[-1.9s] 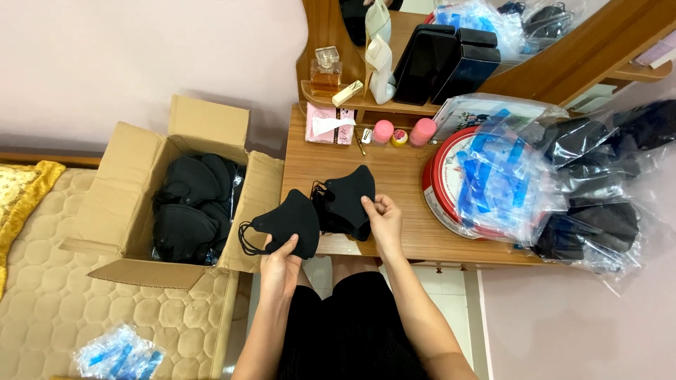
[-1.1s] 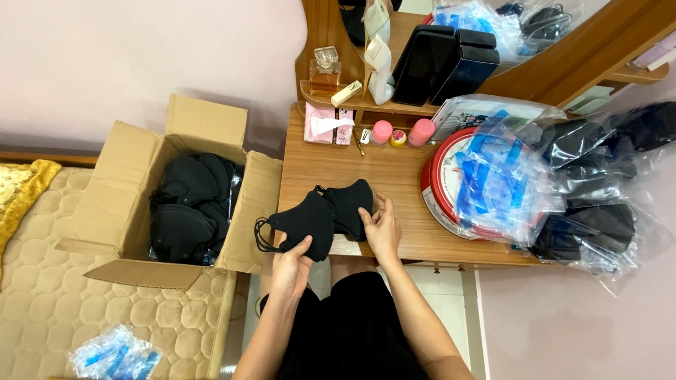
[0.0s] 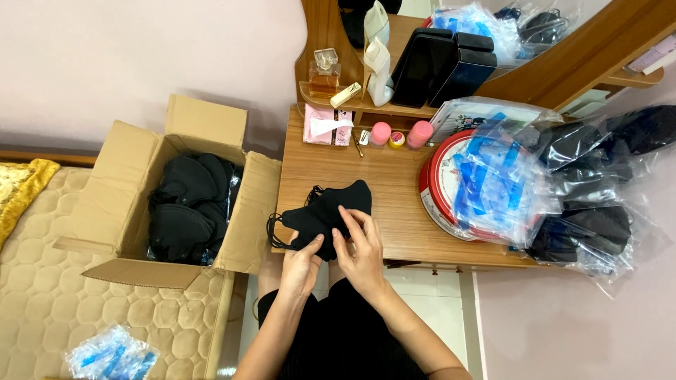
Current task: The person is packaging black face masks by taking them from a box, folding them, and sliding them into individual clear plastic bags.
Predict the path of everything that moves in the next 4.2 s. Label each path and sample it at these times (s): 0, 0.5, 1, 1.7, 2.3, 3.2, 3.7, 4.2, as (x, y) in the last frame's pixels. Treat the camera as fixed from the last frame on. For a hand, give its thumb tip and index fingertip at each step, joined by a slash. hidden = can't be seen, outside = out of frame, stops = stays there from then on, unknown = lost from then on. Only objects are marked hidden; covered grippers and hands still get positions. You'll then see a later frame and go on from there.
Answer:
black face mask: (314, 226) (315, 227) (355, 189) (347, 207) (351, 206) (349, 200) hidden hidden
black face mask: hidden hidden (291, 222) (291, 221) (307, 221) (316, 226) (334, 203) (345, 206)
left hand: (324, 235)/(310, 221) (325, 236)/(313, 217) (300, 233)/(285, 216) (298, 232)/(283, 216) (317, 231)/(305, 215) (327, 233)/(311, 216) (320, 250)/(305, 222) (304, 236)/(289, 215)
right hand: (337, 230)/(340, 207) (338, 227)/(336, 220) (378, 192)/(375, 190) (362, 207)/(368, 203) (361, 210)/(377, 197) (335, 230)/(336, 226) (353, 206)/(358, 201) (362, 205)/(368, 198)

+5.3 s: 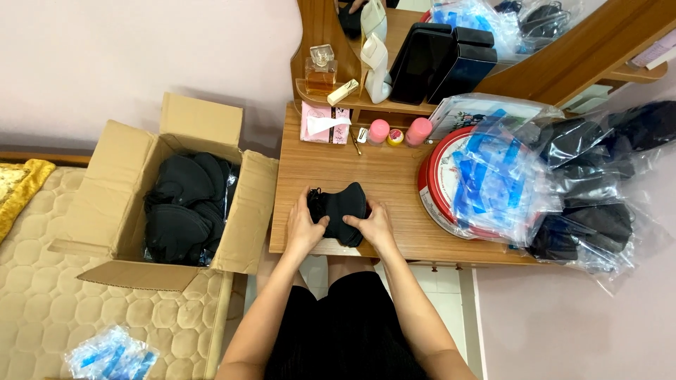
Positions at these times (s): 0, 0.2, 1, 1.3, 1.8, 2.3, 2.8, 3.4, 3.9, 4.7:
stack of black face masks: (341, 213) (343, 214) (365, 210) (367, 211) (377, 212) (378, 212) (368, 203) (352, 207) (396, 206) (466, 149)
left hand: (328, 221)/(307, 187) (332, 217)/(304, 176) (332, 236)/(346, 187) (331, 231)/(352, 197) (329, 233)/(352, 197) (327, 231)/(351, 193) (304, 201)/(327, 198) (333, 240)/(330, 200) (356, 249)/(345, 201) (528, 163)/(528, 148)
right hand: (345, 219)/(362, 200) (338, 222)/(354, 203) (338, 233)/(346, 205) (340, 231)/(351, 199) (340, 234)/(345, 206) (340, 228)/(346, 206) (350, 214)/(354, 202) (353, 208)/(369, 201) (345, 206)/(350, 194) (399, 196)/(405, 182)

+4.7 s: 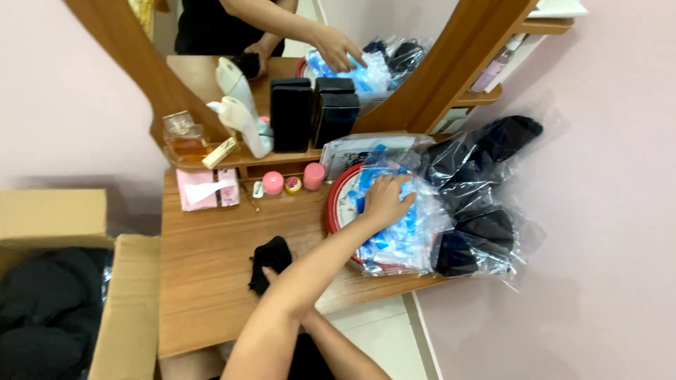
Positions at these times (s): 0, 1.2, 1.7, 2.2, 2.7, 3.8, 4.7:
stack of black face masks: (271, 262) (308, 282) (376, 220) (387, 218) (306, 282) (286, 306) (274, 296)
clear plastic bag with blue strip: (399, 211) (386, 204) (376, 190) (345, 192) (236, 269) (232, 274) (227, 275)
left hand: (411, 196)/(409, 181) (378, 176)/(386, 175) (379, 174)/(385, 175) (312, 203)/(322, 195) (262, 316)/(268, 309) (244, 302)/(248, 295) (253, 313)/(252, 304)
right hand: (300, 256)/(305, 238) (294, 278)/(302, 251) (368, 203)/(375, 203) (385, 203)/(385, 200) (300, 266)/(306, 256) (272, 301)/(281, 292) (266, 303)/(273, 278)

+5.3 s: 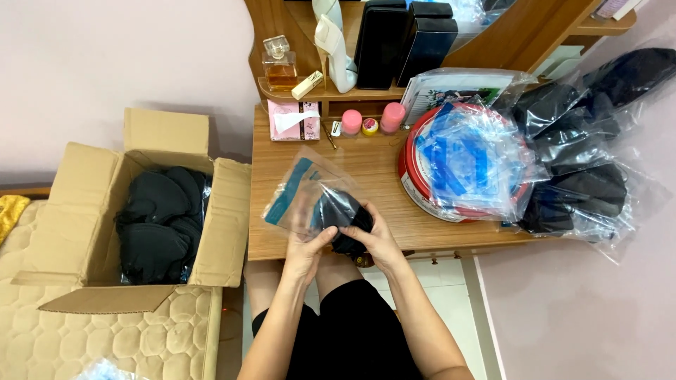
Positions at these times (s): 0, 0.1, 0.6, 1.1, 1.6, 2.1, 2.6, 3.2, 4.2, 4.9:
stack of black face masks: (344, 220) (344, 218) (333, 220) (320, 212) (312, 211) (283, 205) (312, 207) (330, 217) (402, 185) (575, 119)
clear plastic bag with blue strip: (315, 198) (315, 200) (301, 205) (305, 205) (311, 208) (294, 207) (316, 208) (325, 218) (403, 183) (581, 114)
left hand: (337, 227)/(308, 192) (344, 233)/(323, 201) (333, 230)/(318, 210) (340, 233)/(324, 213) (343, 233)/(333, 219) (317, 213)/(316, 201) (345, 216)/(349, 214) (340, 261)/(306, 196) (325, 221)/(305, 189) (314, 212)/(308, 197)
right hand: (339, 230)/(349, 206) (337, 222)/(350, 203) (343, 224)/(348, 199) (334, 217)/(338, 203) (333, 224)/(340, 215) (337, 234)/(358, 202) (333, 217)/(339, 199) (343, 182)/(331, 182) (407, 200)/(420, 176) (584, 122)/(605, 123)

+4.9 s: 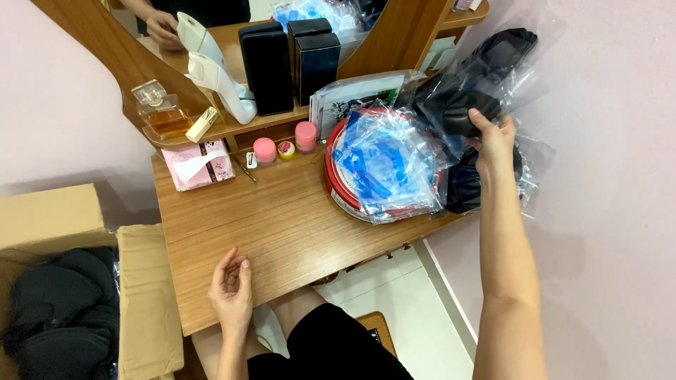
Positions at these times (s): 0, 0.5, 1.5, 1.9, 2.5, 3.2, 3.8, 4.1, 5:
stack of black face masks: (465, 111) (518, 92) (529, 126) (533, 127) (532, 125) (519, 129) hidden hidden hidden
clear plastic bag with blue strip: (468, 106) (527, 88) (533, 122) (537, 122) (535, 120) (521, 126) hidden hidden hidden
stack of black face masks: (63, 354) (63, 354) (63, 354) (63, 354) (63, 354) (63, 354) (63, 354) (92, 328) (76, 344)
left hand: (246, 264)/(236, 249) (248, 266)/(240, 251) (247, 265)/(242, 253) (248, 267)/(243, 254) (247, 268)/(243, 255) (235, 287)/(233, 276) outside (75, 317)/(75, 298) (78, 360)/(77, 338)
right hand: (472, 111)/(490, 108) (526, 91)/(544, 95) (533, 119)/(542, 128) (528, 146)/(546, 147) (516, 142)/(527, 155) (402, 207)/(402, 206) (285, 264)/(281, 262) (263, 268)/(259, 266) (249, 277)/(244, 276)

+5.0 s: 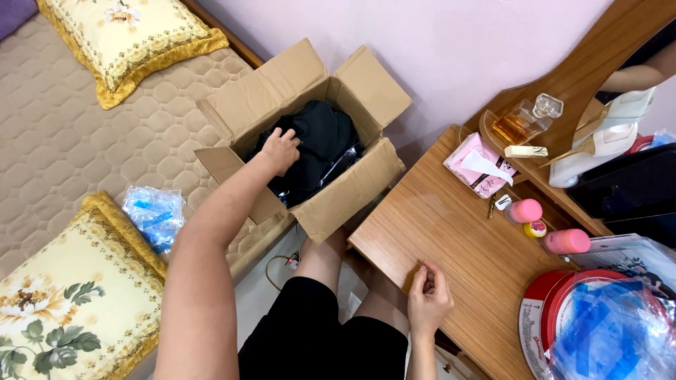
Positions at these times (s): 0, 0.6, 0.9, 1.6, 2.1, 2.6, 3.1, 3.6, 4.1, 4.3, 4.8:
stack of black face masks: (293, 160) (288, 129) (405, 234) (445, 261) (446, 267) (443, 270) (447, 271) (443, 268) (445, 270) (442, 267) (481, 272)
left hand: (285, 168)/(295, 157) (279, 128)/(295, 101) (409, 233)/(420, 227) (436, 266)/(484, 234) (433, 279)/(480, 241) (434, 290)/(462, 249) (440, 280)/(468, 267) (446, 288)/(472, 268) (452, 298)/(487, 271) (454, 297)/(496, 270) (465, 300)/(436, 228)
right hand: (425, 269)/(422, 263) (425, 268)/(422, 264) (409, 271)/(467, 236) (434, 276)/(451, 263) (436, 280)/(456, 266) (430, 283)/(457, 264) (433, 279)/(466, 260) (431, 284)/(468, 259) (442, 295)/(466, 265) (442, 292)/(462, 261) (487, 280)/(498, 276)

